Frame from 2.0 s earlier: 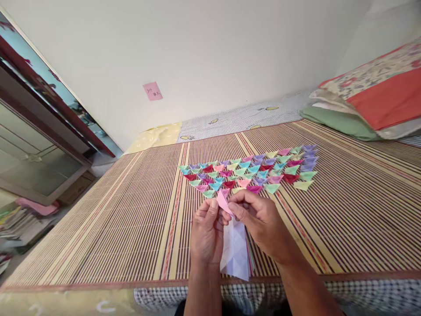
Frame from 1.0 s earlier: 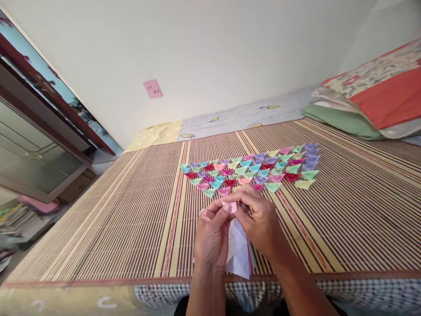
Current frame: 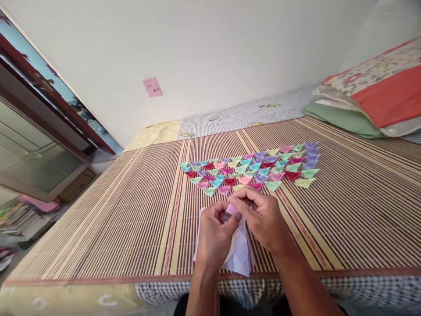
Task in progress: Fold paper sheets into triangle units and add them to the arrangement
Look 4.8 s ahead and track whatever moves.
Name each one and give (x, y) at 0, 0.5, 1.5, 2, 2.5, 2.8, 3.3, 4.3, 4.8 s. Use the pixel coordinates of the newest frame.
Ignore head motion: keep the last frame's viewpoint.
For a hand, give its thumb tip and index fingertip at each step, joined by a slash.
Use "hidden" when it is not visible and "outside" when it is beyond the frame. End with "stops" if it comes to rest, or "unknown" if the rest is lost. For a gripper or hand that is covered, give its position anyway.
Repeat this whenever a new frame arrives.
pink folded paper unit: (231, 209) (236, 209) (222, 203) (223, 204) (223, 204) (223, 207) (224, 207) (220, 201) (221, 200)
left hand: (245, 210)/(240, 215) (239, 209)/(233, 202) (221, 205)/(222, 207) (222, 201)/(219, 203) (220, 199)/(223, 207) (223, 200)/(223, 208) (221, 201)/(221, 210) (216, 198)/(212, 199) (219, 206)/(220, 200)
right hand: (232, 197)/(231, 204) (233, 193)/(234, 203) (227, 202)/(226, 210) (228, 200)/(229, 205) (227, 198)/(228, 196) (225, 200)/(226, 212) (226, 199)/(229, 214) (229, 200)/(225, 203) (229, 205)/(223, 201)

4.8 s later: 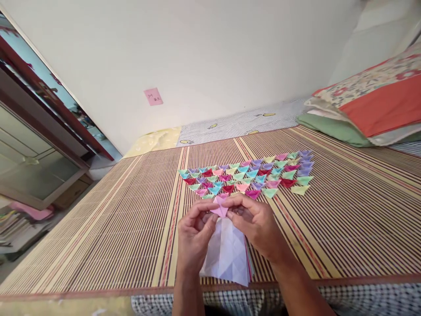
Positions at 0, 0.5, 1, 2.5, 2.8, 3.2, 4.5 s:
left hand: (218, 214)/(218, 207) (216, 209)/(213, 202) (216, 208)/(213, 198) (220, 205)/(221, 205) (219, 207)/(221, 209) (220, 206)/(221, 211) (222, 209)/(222, 213)
right hand: (228, 213)/(222, 208) (225, 209)/(222, 210) (227, 207)/(224, 205) (226, 204)/(229, 203) (226, 204)/(228, 203) (225, 204)/(225, 214) (227, 208)/(218, 205)

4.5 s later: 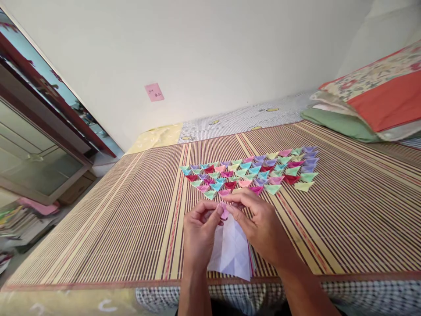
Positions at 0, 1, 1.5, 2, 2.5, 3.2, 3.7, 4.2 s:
pink folded paper unit: (224, 212) (224, 206) (229, 210) (228, 210) (224, 210) (223, 209) (226, 213) (239, 273)
left hand: (224, 205)/(224, 209) (225, 203)/(223, 204) (227, 205)/(232, 208) (230, 205)/(233, 209) (223, 205)/(226, 206) (220, 208)/(224, 206) (223, 209)/(225, 212) (233, 260)/(234, 270)
right hand: (229, 204)/(220, 201) (240, 198)/(235, 200) (235, 201)/(230, 206) (233, 205)/(231, 212) (229, 206)/(227, 213) (231, 204)/(228, 213) (233, 205)/(230, 213) (249, 258)/(250, 281)

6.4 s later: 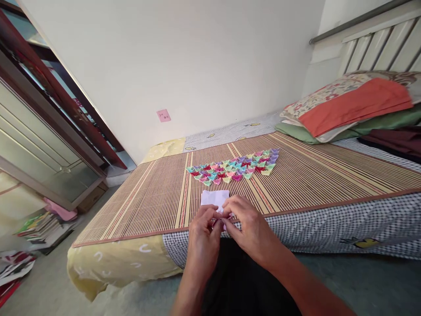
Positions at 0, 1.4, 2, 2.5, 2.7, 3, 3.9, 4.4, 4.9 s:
left hand: (222, 220)/(228, 223) (219, 216)/(228, 215) (221, 210)/(221, 205) (218, 208)/(221, 205) (223, 210)/(224, 207) (218, 207)/(223, 205) (210, 211)/(222, 209) (206, 213)/(220, 210) (213, 211)/(224, 209)

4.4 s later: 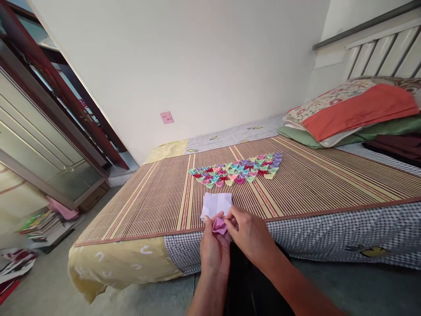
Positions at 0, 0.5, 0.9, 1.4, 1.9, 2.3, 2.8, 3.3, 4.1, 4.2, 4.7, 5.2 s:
pink folded paper unit: (220, 226) (225, 224) (261, 189) (261, 178) stops
left hand: (208, 215)/(223, 213) (216, 214)/(227, 212) (254, 224)/(258, 237) (266, 234)/(265, 243) stops
right hand: (228, 219)/(229, 224) (235, 219)/(234, 223) (264, 184)/(266, 186) (263, 176)/(266, 172) (263, 182)/(264, 177) (262, 182)/(263, 178) (258, 183)/(259, 180) (261, 182)/(262, 178) (260, 181)/(261, 177) (265, 178)/(266, 174) (270, 176)/(271, 173) unknown

